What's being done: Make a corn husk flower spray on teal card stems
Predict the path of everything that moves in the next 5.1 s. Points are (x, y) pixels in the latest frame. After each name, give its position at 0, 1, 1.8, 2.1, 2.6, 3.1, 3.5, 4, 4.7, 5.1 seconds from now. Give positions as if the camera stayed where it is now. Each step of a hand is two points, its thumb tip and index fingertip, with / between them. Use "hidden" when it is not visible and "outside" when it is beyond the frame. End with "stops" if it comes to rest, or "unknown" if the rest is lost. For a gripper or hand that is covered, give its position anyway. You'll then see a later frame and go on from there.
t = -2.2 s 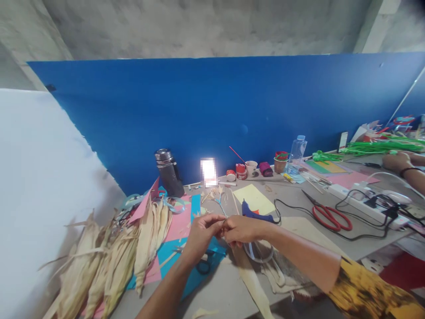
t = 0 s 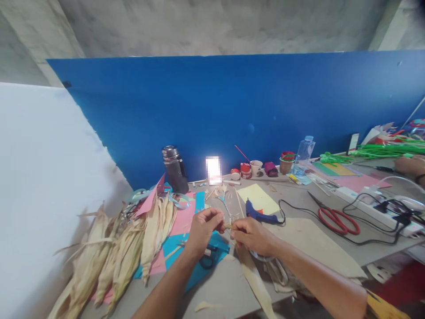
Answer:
red-handled scissors: (333, 218) (333, 218) (333, 218) (333, 218) (333, 218) (333, 218) (333, 218) (334, 213) (281, 223) (275, 227)
long corn husk strip: (254, 280) (258, 279) (257, 274) (257, 275) (257, 276) (257, 278) (262, 274) (254, 270) (258, 274) (259, 276)
thin white thread: (228, 228) (240, 214) (241, 210) (242, 212) (243, 214) (238, 217) (234, 220) (236, 220) hidden hidden
left hand: (225, 214)/(223, 219) (232, 232)/(239, 228) (228, 216)/(229, 215) (230, 217)/(231, 218) (231, 219)/(232, 217) (237, 221)/(239, 223) (225, 211)/(223, 214) (230, 211)/(230, 214) (240, 205)/(242, 209) (235, 205)/(236, 205)
right hand: (234, 236)/(239, 244) (244, 203)/(245, 207) (251, 198)/(251, 204) (251, 197)/(251, 206) (257, 200)/(258, 206) (239, 223)/(236, 222) (324, 211)/(327, 213) (326, 211)/(339, 222) (263, 234)/(273, 224) (257, 230)/(275, 229)

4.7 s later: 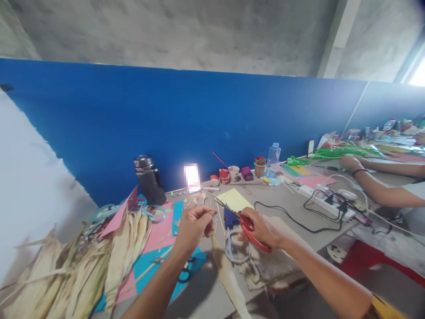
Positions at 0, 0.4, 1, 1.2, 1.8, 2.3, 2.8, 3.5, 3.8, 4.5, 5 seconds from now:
red-handled scissors: (246, 226) (242, 230) (236, 229) (237, 227) (238, 217) (274, 206) (283, 210) stops
long corn husk strip: (228, 278) (228, 280) (228, 283) (224, 286) (207, 288) (207, 283) stops
small corn husk flower sprig: (180, 225) (180, 225) (180, 225) (180, 225) (180, 225) (180, 225) (180, 225) (180, 227) (181, 225) (178, 207) (181, 209)
thin white thread: hidden hidden (216, 208) (219, 209) (220, 203) (206, 209) (226, 240) (203, 219) (203, 224) (189, 222) (190, 224)
left hand: (214, 213)/(217, 217) (209, 213)/(211, 213) (215, 197)/(217, 205) (221, 200)/(221, 207) (225, 194)/(226, 200) (201, 195)/(201, 197) (221, 248)/(223, 255) (179, 235)/(178, 240) (179, 232)/(178, 237) (180, 209)/(182, 211) (185, 212)/(187, 215)
right hand: (237, 238)/(246, 227) (232, 235)/(248, 232) (228, 238)/(243, 232) (231, 238)/(242, 228) (230, 225)/(242, 220) (274, 206)/(281, 205) (236, 227)/(235, 230) (201, 211)/(205, 215) (200, 219)/(203, 221) (193, 221)/(191, 226) (195, 223)/(192, 228)

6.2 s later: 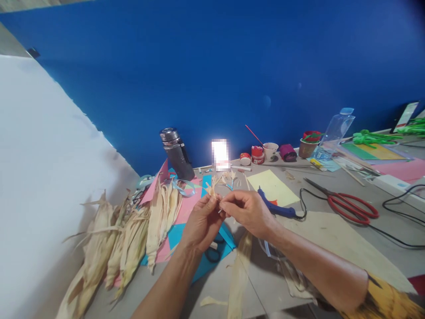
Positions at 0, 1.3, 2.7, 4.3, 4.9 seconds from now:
small corn husk flower sprig: (212, 192) (215, 192) (224, 181) (252, 161) (248, 164)
corn husk flower spray on teal stems: (228, 181) (228, 181) hidden hidden (221, 173)
right hand: (225, 206)/(224, 214) (224, 207)/(227, 214) (229, 197)/(229, 199) (252, 174)/(250, 176) (242, 181)/(243, 183)

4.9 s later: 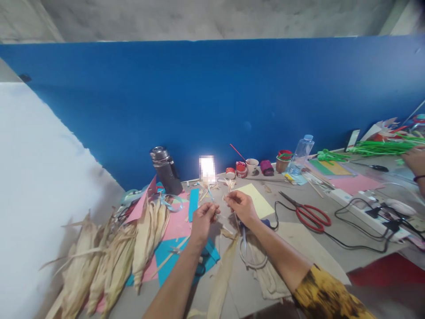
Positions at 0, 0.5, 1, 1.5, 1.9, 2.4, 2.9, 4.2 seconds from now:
small corn husk flower sprig: (230, 186) (226, 192) (223, 189) (226, 194) (220, 192) (225, 191) (225, 189) (229, 190)
corn husk flower spray on teal stems: (209, 190) (215, 195) (218, 193) (220, 195) (215, 196) (218, 193) stops
left hand: (217, 205)/(218, 208) (221, 209)/(220, 210) (224, 211)/(223, 212) (222, 212)/(223, 214) (221, 209)/(220, 212) (225, 213)/(225, 215) (228, 213)/(228, 215) (225, 212)/(225, 213)
right hand: (226, 199)/(227, 200) (224, 202)/(225, 203) (225, 205)/(223, 206) (222, 208)/(222, 209) (223, 207)/(222, 208) (223, 203)/(226, 208) stops

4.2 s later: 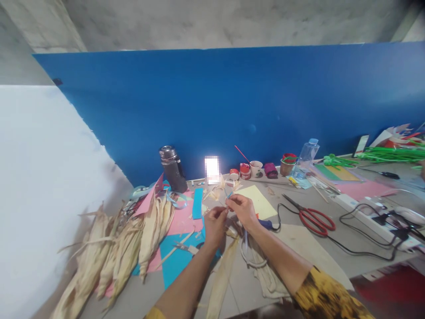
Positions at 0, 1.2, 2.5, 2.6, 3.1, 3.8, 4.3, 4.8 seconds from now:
small corn husk flower sprig: (232, 189) (231, 189) (236, 194) (236, 194) (230, 191) (221, 187) (215, 189) (200, 179)
corn husk flower spray on teal stems: (224, 191) (225, 189) (230, 196) (230, 196) (224, 192) (212, 190) (205, 191) (186, 184)
left hand: (227, 210)/(227, 211) (222, 206)/(221, 208) (222, 207)/(223, 210) (221, 207)/(222, 211) (221, 207)/(222, 211) (212, 205)/(211, 207) (206, 204)/(206, 206) (194, 199)/(195, 199)
right hand: (227, 200)/(228, 203) (224, 206)/(224, 206) (224, 208)/(223, 209) (224, 208)/(223, 210) (225, 205)/(226, 206) (223, 206)/(222, 207) stops

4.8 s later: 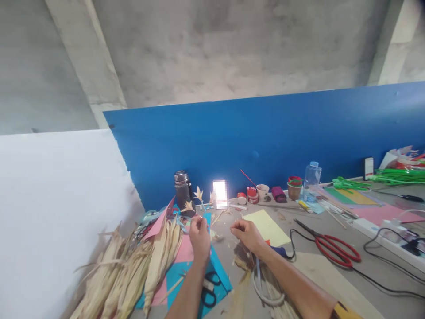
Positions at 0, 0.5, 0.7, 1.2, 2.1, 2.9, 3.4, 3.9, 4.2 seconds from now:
small corn husk flower sprig: (211, 199) (218, 201) (218, 204) (225, 208) (233, 207) (233, 209) (234, 209) (239, 210) (241, 211)
corn husk flower spray on teal stems: (198, 204) (206, 204) (208, 206) (214, 209) (224, 211) (226, 213) (227, 214) (231, 213) (231, 212)
left hand: (205, 219)/(205, 220) (211, 221)/(210, 223) (215, 222)/(214, 225) (219, 224)/(219, 226) (226, 226)/(225, 230) (227, 227)/(226, 230) (227, 228)/(226, 230) (230, 229)/(229, 233) (232, 229)/(230, 233)

